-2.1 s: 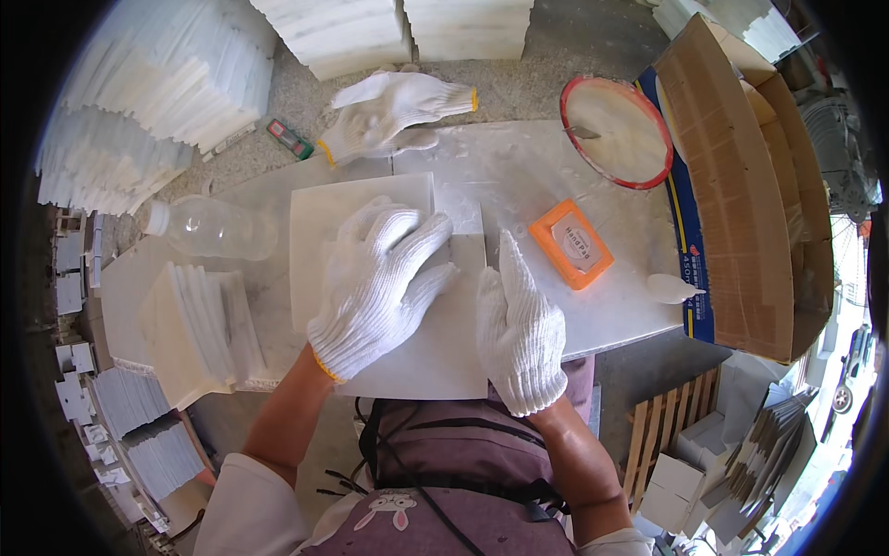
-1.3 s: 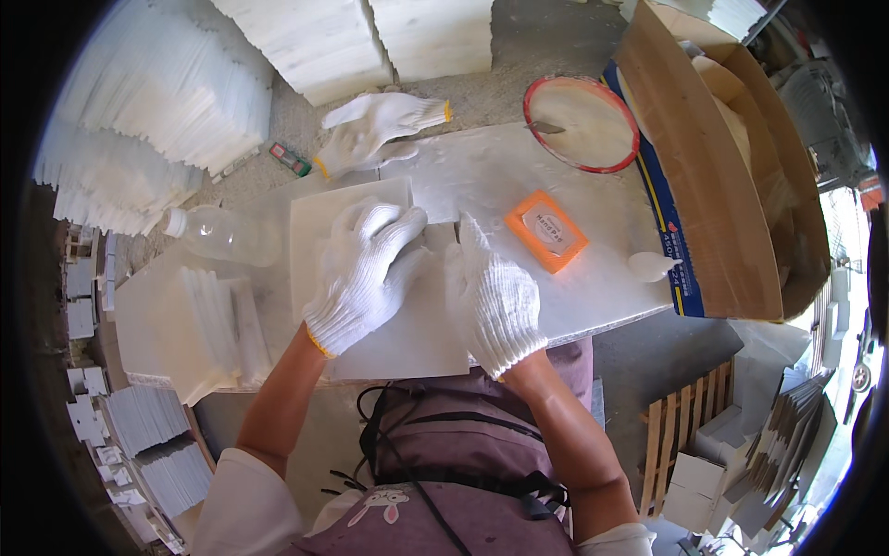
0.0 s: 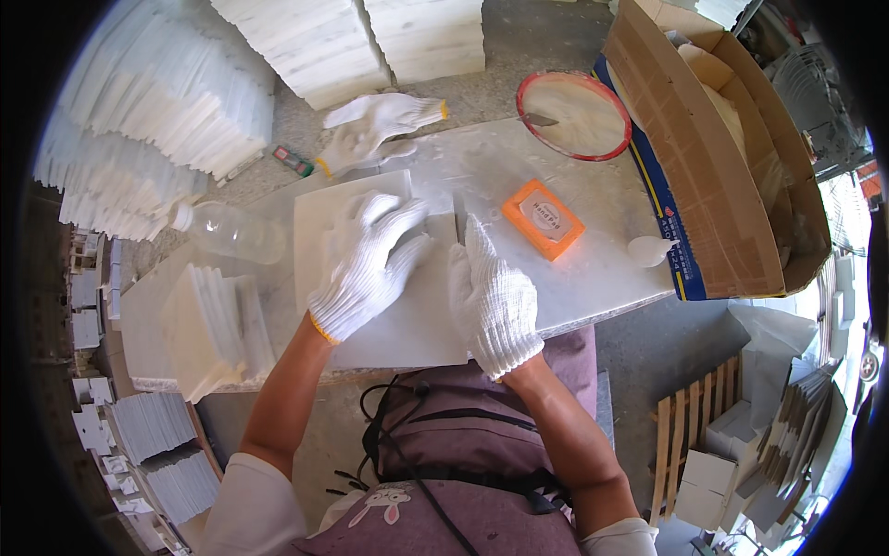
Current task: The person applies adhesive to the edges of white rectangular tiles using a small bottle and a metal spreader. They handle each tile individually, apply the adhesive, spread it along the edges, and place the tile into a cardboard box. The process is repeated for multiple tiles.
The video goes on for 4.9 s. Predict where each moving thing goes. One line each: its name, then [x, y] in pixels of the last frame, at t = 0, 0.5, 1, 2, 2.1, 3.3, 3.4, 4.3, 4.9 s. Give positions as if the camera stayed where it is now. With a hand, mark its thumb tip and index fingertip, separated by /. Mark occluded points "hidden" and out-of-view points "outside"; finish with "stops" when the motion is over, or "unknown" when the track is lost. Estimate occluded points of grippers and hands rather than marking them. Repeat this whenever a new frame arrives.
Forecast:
flat metal spreader blade: [461, 222] [459, 222] [522, 257] [521, 304] [518, 308] [586, 144] [588, 144] [578, 146] [578, 146]
spare white glove with yellow cuff: [389, 113] [389, 113] [389, 113] [389, 113] [389, 113] [389, 113] [389, 113] [384, 121] [436, 74]
left hand: [416, 246]/[421, 211] [419, 241]/[421, 206] [502, 470]/[522, 450] [453, 394]/[452, 383] [447, 389]/[449, 380] [385, 342]/[411, 352] [386, 342]/[411, 354] [374, 373]/[387, 369] [264, 228]/[204, 239]
right hand: [456, 256]/[468, 236] [468, 241]/[460, 232] [523, 288]/[502, 277] [520, 327]/[501, 322] [517, 336]/[497, 331] [610, 163]/[608, 144] [608, 155]/[604, 141] [386, 114]/[373, 92] [475, 34]/[479, 21]

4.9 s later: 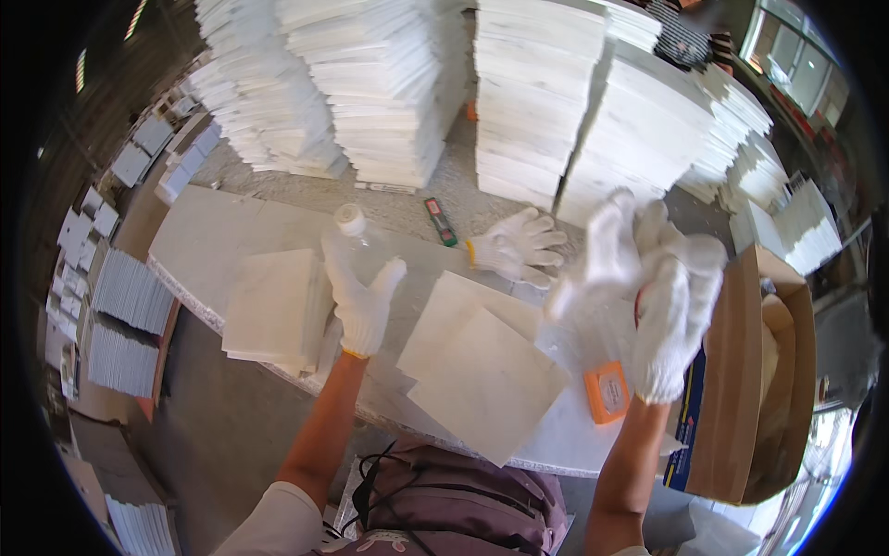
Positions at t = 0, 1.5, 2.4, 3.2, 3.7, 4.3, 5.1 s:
spare white glove with yellow cuff: [608, 257] [521, 436] [529, 427] [571, 416] [557, 421] [557, 414] [578, 434]
clear plastic bottle with white cap: [364, 254] [510, 336] [505, 305] [371, 250] [380, 251] stops
left hand: [394, 270]/[331, 236] [482, 329]/[541, 316] [525, 322]/[577, 320] [403, 256]/[351, 224] [501, 368]/[515, 340] stops
right hand: [662, 268]/[666, 252] [569, 400]/[575, 375] [571, 399]/[578, 391] [579, 392]/[580, 370] [579, 395]/[576, 369] [572, 394]/[569, 365] [603, 412]/[600, 394]

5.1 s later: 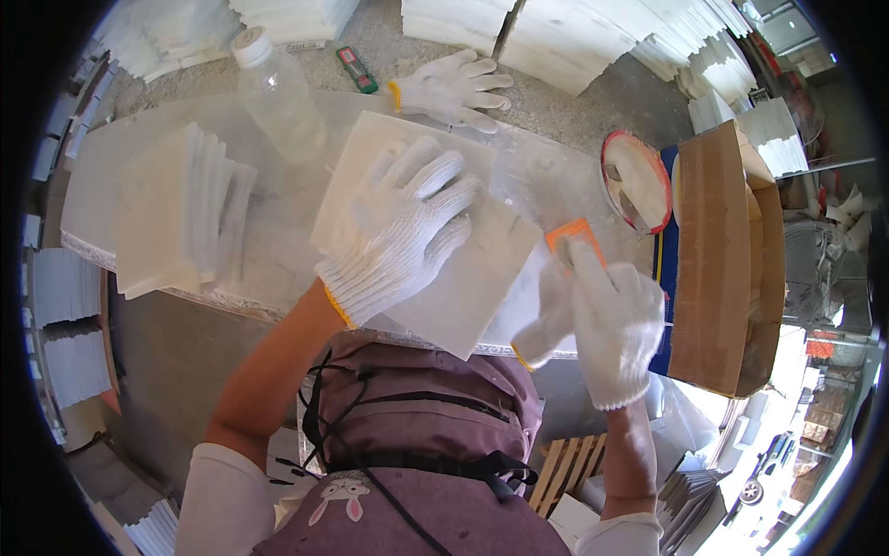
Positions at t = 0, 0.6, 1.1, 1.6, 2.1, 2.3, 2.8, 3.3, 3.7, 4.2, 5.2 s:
spare white glove with yellow cuff: [551, 313] [520, 293] [529, 343] [499, 296] [507, 329] [503, 317] [502, 322] stops
left hand: [458, 225]/[467, 193] [461, 225]/[472, 194] [459, 223]/[467, 198] [448, 220]/[463, 196] [451, 218]/[465, 198] [448, 213]/[462, 196] [451, 213]/[467, 196] [450, 213]/[461, 202] [451, 210]/[465, 196] stops
right hand: [585, 284]/[579, 262] [549, 268]/[543, 240] [554, 312]/[545, 284] [528, 298]/[511, 275] [511, 276]/[500, 258] [514, 278]/[503, 255] [515, 270]/[503, 255] [515, 270]/[500, 257] [514, 266]/[499, 253] [507, 255]/[495, 241] [512, 254]/[494, 243]

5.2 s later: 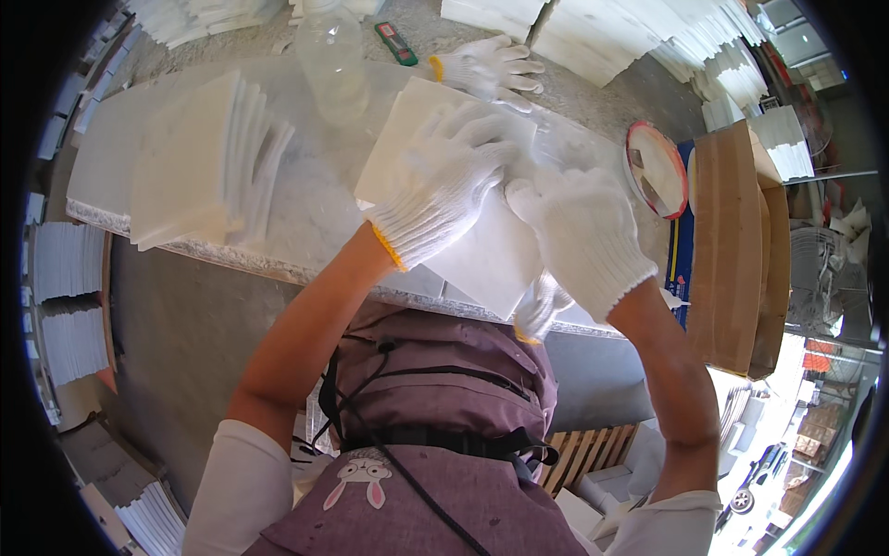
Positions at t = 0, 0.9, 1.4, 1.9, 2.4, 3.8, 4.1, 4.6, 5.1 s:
white square marble tile: [486, 234] [485, 229] [481, 232] [476, 230] [466, 218] [465, 208] [449, 193] [450, 190] [457, 213]
spare white glove with yellow cuff: [542, 289] [560, 319] [566, 252] [547, 344] [539, 347] [540, 359] [536, 360] [545, 298] [618, 203]
left hand: [496, 170]/[514, 157] [489, 171]/[509, 156] [492, 173]/[510, 157] [492, 173]/[508, 154] [538, 453]/[557, 425] [438, 272]/[448, 284] [374, 240]/[384, 235] [405, 241]/[414, 234] [387, 268]/[389, 249]
right hand: [550, 220]/[533, 209] [582, 284]/[574, 260] [593, 231]/[581, 205] [587, 308]/[572, 275] [570, 335]/[563, 300] [573, 339]/[568, 303] [572, 336]/[567, 298] [596, 277]/[597, 244] [683, 197]/[701, 176]

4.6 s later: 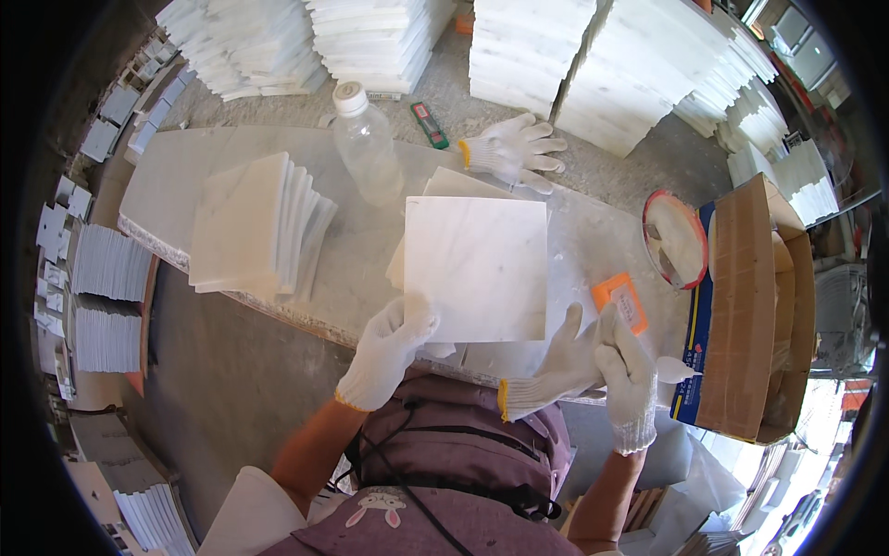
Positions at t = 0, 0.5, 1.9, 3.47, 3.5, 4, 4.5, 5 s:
white square marble tile: [476, 268] [480, 291] [584, 353] [578, 338] [578, 338] [577, 336] [580, 338] [584, 334]
flat metal spreader blade: [668, 267] [668, 267] [668, 267] [668, 267] [668, 267] [663, 262] [663, 267] [649, 301]
spare white glove with yellow cuff: [563, 368] [630, 279] [572, 153] stops
left hand: [430, 315]/[439, 309] [411, 338]/[414, 322] [601, 334]/[602, 296] [590, 297]/[570, 297] [590, 296]/[571, 297] [592, 295]/[580, 293] [595, 296]/[574, 296] [595, 299]/[571, 298]
right hand: [606, 352]/[611, 319] [689, 271]/[710, 246] [627, 390]/[638, 378] [671, 295]/[694, 283] [670, 293]/[691, 279] [676, 278]/[679, 272] [676, 293]/[673, 283] [671, 331]/[667, 319]

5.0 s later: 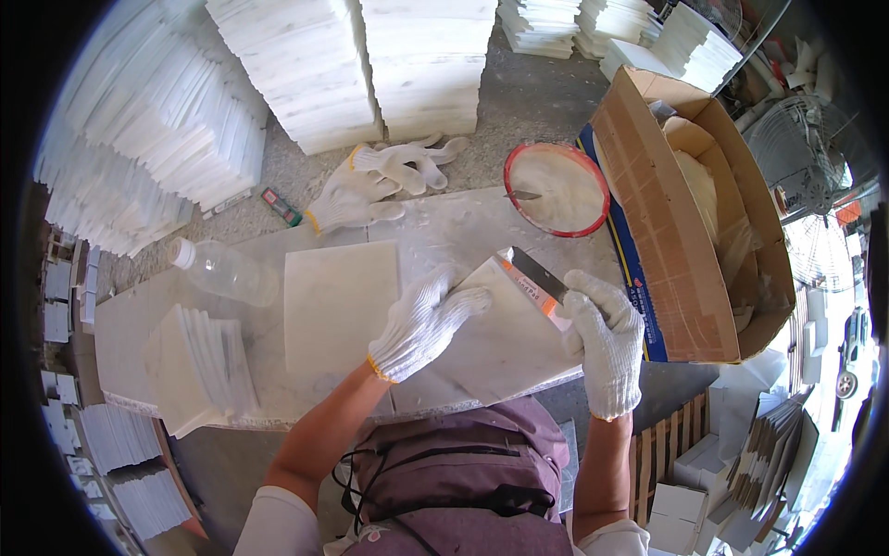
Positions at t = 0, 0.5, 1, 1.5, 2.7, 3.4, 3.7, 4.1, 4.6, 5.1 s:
flat metal spreader blade: [539, 274] [536, 273] [558, 225] [553, 225] [551, 271] [529, 278] [530, 277] [530, 279] [529, 279] [537, 256]
left hand: [481, 299]/[459, 308] [479, 298]/[466, 297] [478, 297]/[464, 296] [476, 298]/[468, 290] [485, 299]/[467, 300] [484, 297]/[473, 293] [483, 297]/[471, 292] [484, 296]/[471, 296] [483, 294]/[473, 295] [481, 299]/[469, 302]
right hand: [576, 296]/[570, 282] [573, 296]/[569, 280] [579, 241]/[580, 230] [573, 241]/[573, 229] [591, 294]/[587, 280] [565, 309]/[568, 285] [565, 310]/[569, 286] [564, 312]/[568, 288] [562, 314]/[568, 289] [577, 279]/[570, 265]

